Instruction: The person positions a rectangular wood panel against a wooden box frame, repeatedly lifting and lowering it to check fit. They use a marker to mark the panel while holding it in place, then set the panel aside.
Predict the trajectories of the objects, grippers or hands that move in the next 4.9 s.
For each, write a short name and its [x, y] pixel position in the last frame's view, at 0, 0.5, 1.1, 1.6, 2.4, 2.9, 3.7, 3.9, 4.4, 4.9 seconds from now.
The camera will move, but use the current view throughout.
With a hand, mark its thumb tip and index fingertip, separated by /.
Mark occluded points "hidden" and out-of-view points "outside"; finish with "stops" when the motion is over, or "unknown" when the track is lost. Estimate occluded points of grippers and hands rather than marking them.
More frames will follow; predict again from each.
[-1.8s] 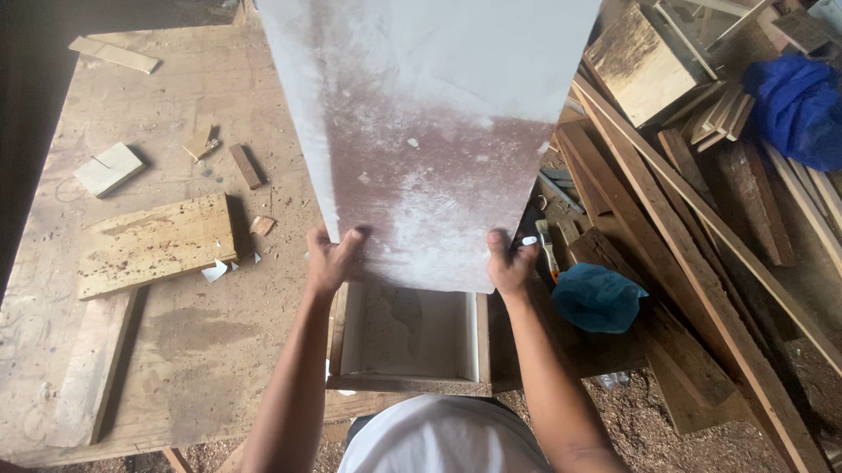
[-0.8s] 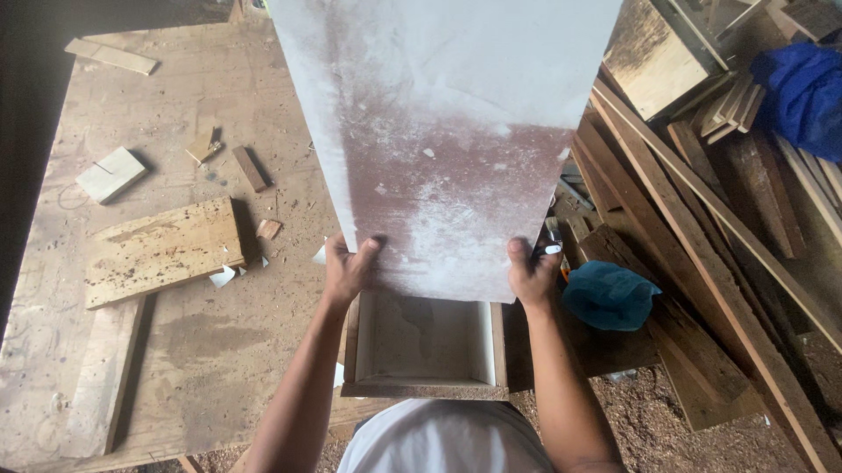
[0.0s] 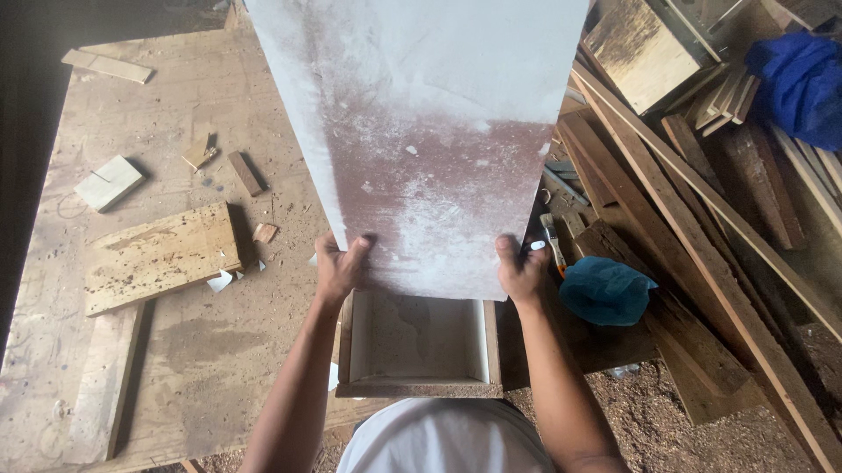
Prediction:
white and brown wood panel: [421, 112] [412, 111] [412, 119] [418, 108] [414, 141] [428, 163] [434, 215] [431, 209] [412, 216] [412, 240]
black marker with white cap: [531, 248] [525, 249] [524, 254] [530, 246] [502, 217] [510, 234] [487, 269] [493, 265] [491, 255] [494, 272]
left hand: [367, 236]/[372, 239] [379, 245]/[375, 238] [375, 247]/[370, 235] [377, 247]/[374, 236] [359, 253]/[359, 243] [363, 257]/[364, 249] [361, 257]/[370, 258] [367, 267]/[352, 281] [370, 294]/[352, 316] [361, 308]/[335, 348]
right hand: [499, 240]/[504, 256] [500, 240]/[500, 260] [495, 240]/[499, 252] [500, 239]/[500, 251] [511, 212]/[526, 171] [498, 211]/[486, 197] [490, 240]/[477, 235] [497, 238]/[481, 227] [508, 247]/[483, 223] [508, 262]/[484, 236]

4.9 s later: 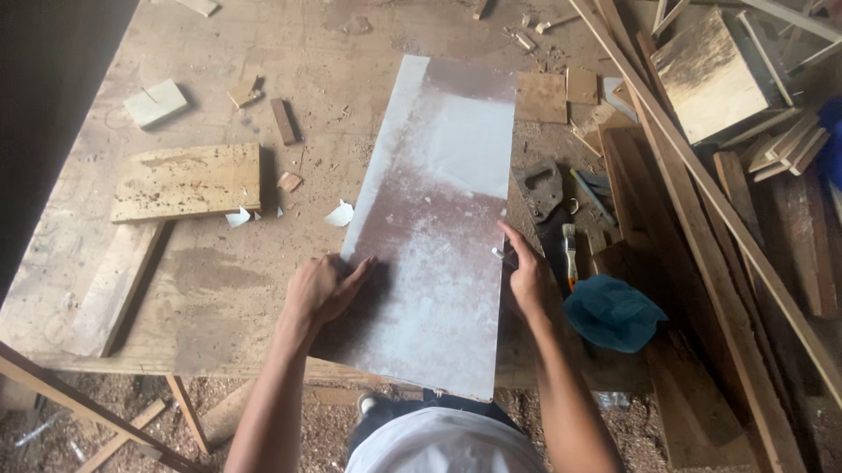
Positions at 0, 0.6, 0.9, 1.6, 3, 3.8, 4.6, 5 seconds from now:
white and brown wood panel: [434, 208] [439, 196] [437, 201] [432, 205] [420, 217] [407, 219] [406, 238] [401, 226]
black marker with white cap: [507, 259] [521, 267] [509, 286] [518, 266] [498, 252] [514, 283] [433, 334] [444, 317]
left hand: [371, 261]/[338, 293] [381, 256]/[341, 283] [379, 260]/[353, 242] [383, 282]/[350, 233] [410, 253]/[387, 236] [437, 273]/[408, 226] [334, 212]/[298, 183] [336, 196]/[302, 178]
right hand: [524, 252]/[506, 221] [496, 266]/[509, 259] [486, 284]/[496, 297] [496, 278]/[506, 281] [484, 263]/[493, 241] [524, 286]/[497, 269] [458, 338]/[435, 305] [446, 325]/[436, 270]

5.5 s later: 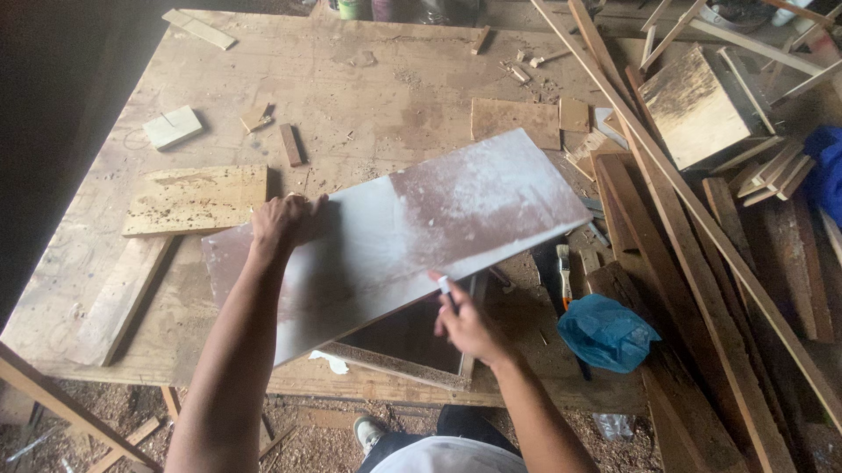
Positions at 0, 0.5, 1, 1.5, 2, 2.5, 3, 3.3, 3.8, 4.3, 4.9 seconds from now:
white and brown wood panel: [399, 239] [409, 237] [424, 229] [453, 205] [453, 201] [442, 185] [457, 152] [461, 154] [456, 170] stops
black marker with white cap: [450, 300] [490, 269] [514, 238] [541, 216] [519, 233] [515, 229] [525, 206] [526, 212] [520, 219] stops
left hand: [326, 196]/[300, 217] [338, 234]/[309, 261] [356, 245]/[325, 273] [390, 231]/[366, 261] [387, 223]/[369, 257] [373, 201]/[365, 190] [394, 190]/[385, 186] [400, 184]/[393, 189] [401, 184]/[394, 189] [398, 183]/[391, 187] [399, 189]/[384, 188]
right hand: [440, 309]/[432, 273] [474, 264]/[477, 243] [476, 250]/[508, 217] [504, 223]/[537, 191] [489, 244]/[525, 233] [483, 241]/[490, 236] [494, 218]/[501, 207] [496, 219]/[502, 211] [491, 227]/[497, 224] [486, 229]/[495, 223] [483, 229]/[488, 220]

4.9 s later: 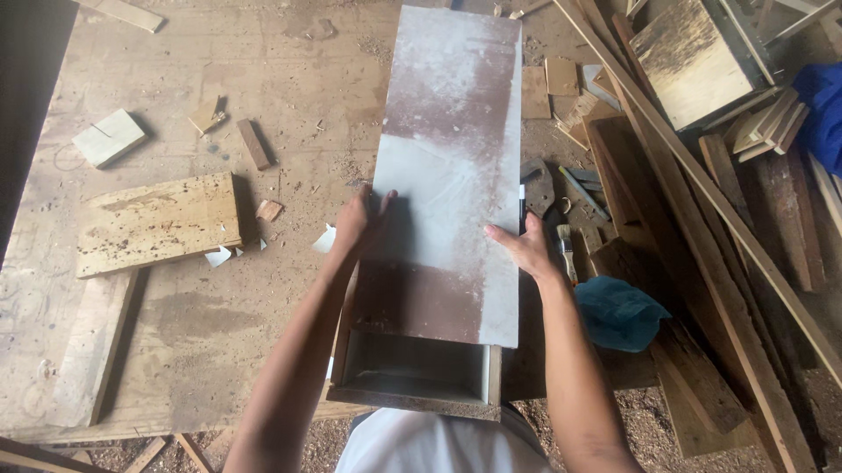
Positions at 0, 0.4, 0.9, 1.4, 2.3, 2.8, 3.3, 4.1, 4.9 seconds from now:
left hand: [392, 193]/[374, 190] [400, 182]/[372, 194] [389, 178]/[374, 191] [396, 208]/[368, 203] [397, 202]/[368, 209] [379, 196]/[372, 213] [385, 198]/[370, 213] [387, 202]/[369, 218] [409, 226]/[375, 208]
right hand: [489, 228]/[493, 216] [489, 227]/[493, 214] [490, 222]/[494, 210] [491, 221]/[496, 206] [489, 220]/[492, 210] [491, 219]/[493, 207] [490, 218]/[492, 207] [487, 220]/[493, 211] [488, 226]/[527, 220]

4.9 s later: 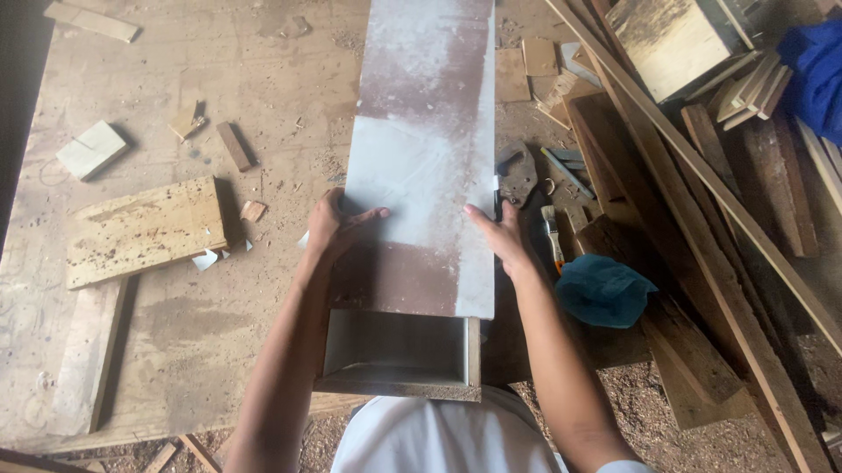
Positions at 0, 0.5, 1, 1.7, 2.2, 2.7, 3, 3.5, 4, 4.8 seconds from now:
white and brown wood panel: [422, 139] [423, 134] [416, 93] [407, 85] [426, 94] [426, 92] [414, 100] [415, 92] [401, 94] [406, 101]
black marker with white cap: [497, 198] [499, 196] [511, 192] [514, 242] [520, 253] [520, 254] [518, 255] [513, 249] [508, 248] [513, 260]
left hand: [388, 216]/[354, 201] [384, 213]/[347, 205] [371, 193]/[353, 192] [325, 204]/[327, 184] [331, 230]/[342, 246] [366, 242]/[364, 229] [367, 244]/[359, 227] [366, 241]/[361, 225] [361, 238]/[356, 225] [362, 247]/[350, 223]
right hand: [468, 211]/[509, 203] [458, 212]/[506, 198] [467, 204]/[487, 176] [479, 244]/[481, 255] [486, 248]/[491, 272] [487, 253]/[492, 261] [482, 253]/[489, 250] [478, 246]/[486, 252] [489, 243]/[487, 258] [495, 246]/[493, 263]

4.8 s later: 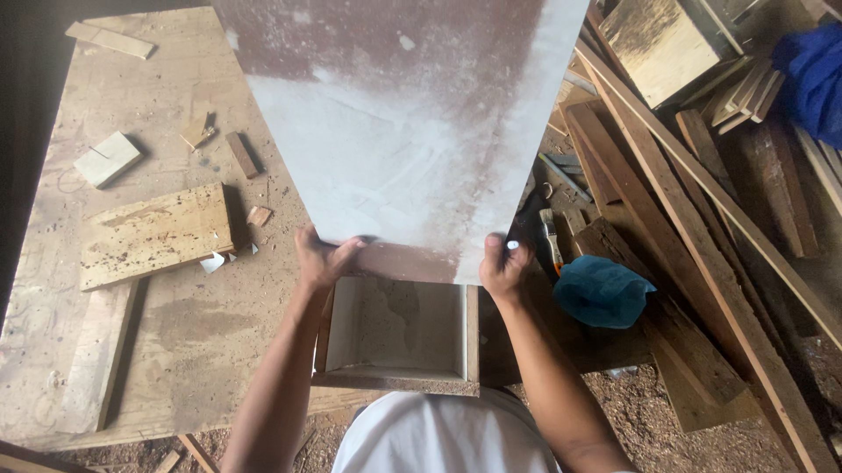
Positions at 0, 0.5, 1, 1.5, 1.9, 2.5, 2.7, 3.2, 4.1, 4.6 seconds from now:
black marker with white cap: [510, 248] [514, 250] [511, 253] [513, 249] [513, 247] [508, 244] [506, 244] [506, 241] [538, 297] [525, 291]
right hand: [492, 234]/[492, 253] [501, 241]/[495, 259] [497, 239]/[493, 257] [498, 236]/[498, 252] [495, 232]/[496, 248] [493, 231]/[493, 250] [489, 231]/[487, 242] [491, 228]/[488, 243] [548, 295]/[517, 288] [511, 285]/[499, 287]

